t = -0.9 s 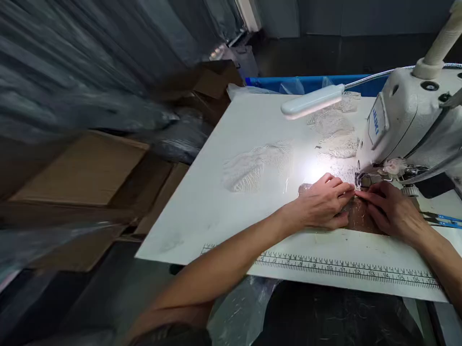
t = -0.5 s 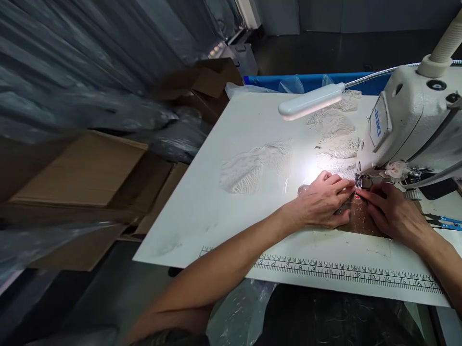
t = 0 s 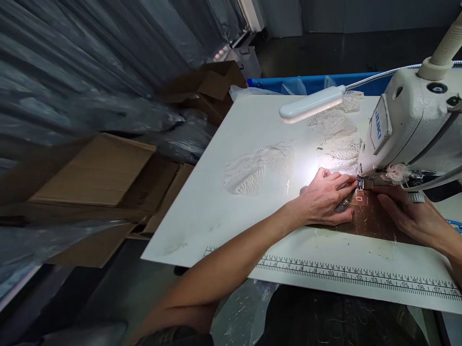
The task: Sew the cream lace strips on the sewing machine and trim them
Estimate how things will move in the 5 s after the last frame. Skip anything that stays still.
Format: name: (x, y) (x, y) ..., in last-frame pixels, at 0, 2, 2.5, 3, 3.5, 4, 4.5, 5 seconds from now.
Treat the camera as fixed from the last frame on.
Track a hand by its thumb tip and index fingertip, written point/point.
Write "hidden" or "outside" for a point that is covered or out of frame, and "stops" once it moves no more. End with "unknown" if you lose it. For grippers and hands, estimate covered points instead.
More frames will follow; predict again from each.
cream lace strip: (256, 168) (256, 171) (263, 173) (314, 209) (291, 216) (281, 186) (338, 290) (372, 294)
cream lace strip: (260, 165) (263, 168) (271, 169) (314, 199) (288, 200) (273, 170) (255, 169) (255, 169)
left hand: (354, 209)/(357, 185) (230, 160)/(237, 159) (255, 170)/(260, 173) (312, 221)/(316, 222) (283, 189)/(281, 168) (252, 158)/(249, 153) (305, 196)/(310, 182) (350, 269)/(347, 269)

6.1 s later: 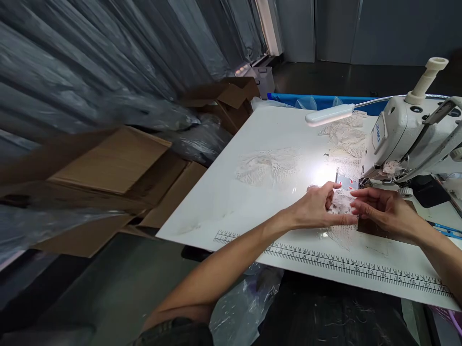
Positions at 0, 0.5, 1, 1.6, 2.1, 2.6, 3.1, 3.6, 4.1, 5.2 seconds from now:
cream lace strip: (342, 209) (340, 213) (341, 213) (340, 214) (340, 213) (343, 220) (346, 214) (348, 212) (349, 212) (353, 205)
left hand: (353, 218)/(343, 189) (337, 209)/(336, 190) (340, 209)/(336, 190) (341, 209)/(335, 189) (337, 209)/(335, 189) (349, 211)/(350, 201) (355, 203)/(355, 193) (354, 201)/(357, 192) (356, 200)/(356, 194) (358, 196)/(356, 189)
right hand: (354, 204)/(351, 199) (358, 204)/(348, 191) (366, 211)/(351, 206) (366, 219)/(350, 216) (365, 218)/(349, 215) (365, 220)/(350, 216) (369, 213)/(352, 206) (370, 210)/(350, 204) (369, 210)/(352, 204) (369, 204)/(356, 192)

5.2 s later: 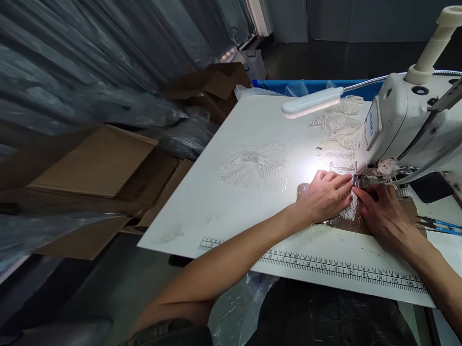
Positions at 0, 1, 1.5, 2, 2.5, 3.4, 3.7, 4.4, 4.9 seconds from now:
cream lace strip: (348, 204) (351, 198) (346, 194) (347, 197) (346, 187) (345, 192) (345, 184) (341, 176) (340, 175)
left hand: (353, 195)/(351, 186) (347, 210)/(340, 209) (348, 204)/(341, 207) (351, 199)/(350, 200) (352, 208)/(349, 209) (348, 217)/(347, 216) (347, 224)/(344, 217) (348, 218)/(346, 206) (347, 212)/(349, 196)
right hand: (366, 202)/(352, 189) (374, 214)/(360, 205) (352, 214)/(355, 212) (362, 207)/(352, 199) (362, 227)/(349, 216) (367, 208)/(354, 198) (367, 210)/(352, 202) (364, 202)/(352, 192) (365, 205)/(352, 193)

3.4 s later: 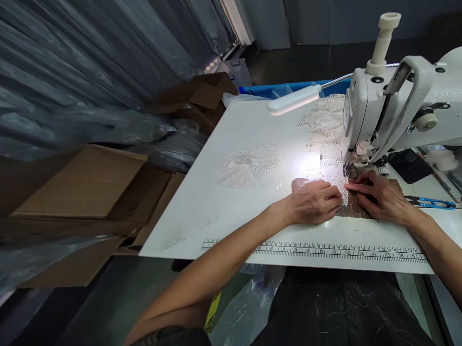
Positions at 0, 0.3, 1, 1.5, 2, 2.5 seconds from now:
cream lace strip: (335, 181) (335, 174) (331, 167) (330, 166) (328, 160) (327, 156)
left hand: (339, 203)/(339, 203) (339, 209)/(336, 204) (339, 204)/(337, 195) (339, 199)/(340, 185) (340, 195)/(340, 180) (340, 196)/(341, 175)

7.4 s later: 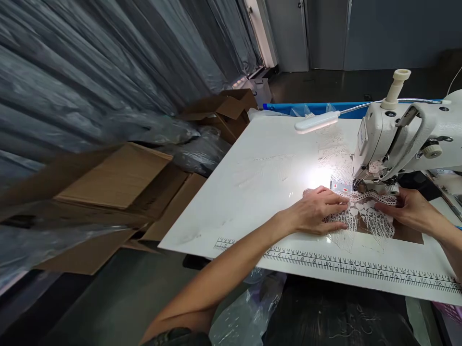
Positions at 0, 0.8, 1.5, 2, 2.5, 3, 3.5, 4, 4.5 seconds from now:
cream lace strip: (360, 211) (339, 212) (339, 215) (339, 215) (337, 214) (336, 215) (340, 216) (343, 214) (347, 213)
left hand: (347, 228)/(349, 213) (337, 211)/(335, 192) (336, 210)/(331, 191) (336, 210)/(330, 190) (330, 202)/(328, 191) (329, 200)/(328, 191) (341, 209)/(343, 192) (331, 198)/(331, 192) (325, 196)/(323, 190)
right hand: (370, 203)/(372, 203) (358, 204)/(348, 191) (361, 207)/(350, 196) (362, 220)/(348, 216) (363, 220)/(348, 216) (367, 217)/(351, 213) (370, 198)/(362, 202) (362, 209)/(359, 195) (379, 196)/(374, 198)

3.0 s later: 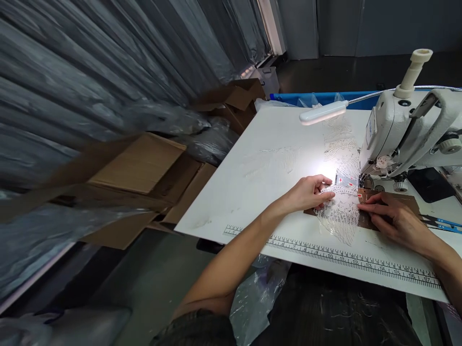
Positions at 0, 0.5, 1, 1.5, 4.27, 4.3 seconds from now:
cream lace strip: (340, 210) (344, 211) (347, 209) (351, 208) hidden hidden
left hand: (334, 194)/(333, 185) (345, 203)/(349, 186) (335, 193)/(336, 186) (330, 190)/(328, 183) unknown
right hand: (371, 213)/(355, 208) (376, 194)/(367, 197) (367, 205)/(365, 191) (386, 192)/(381, 195) unknown

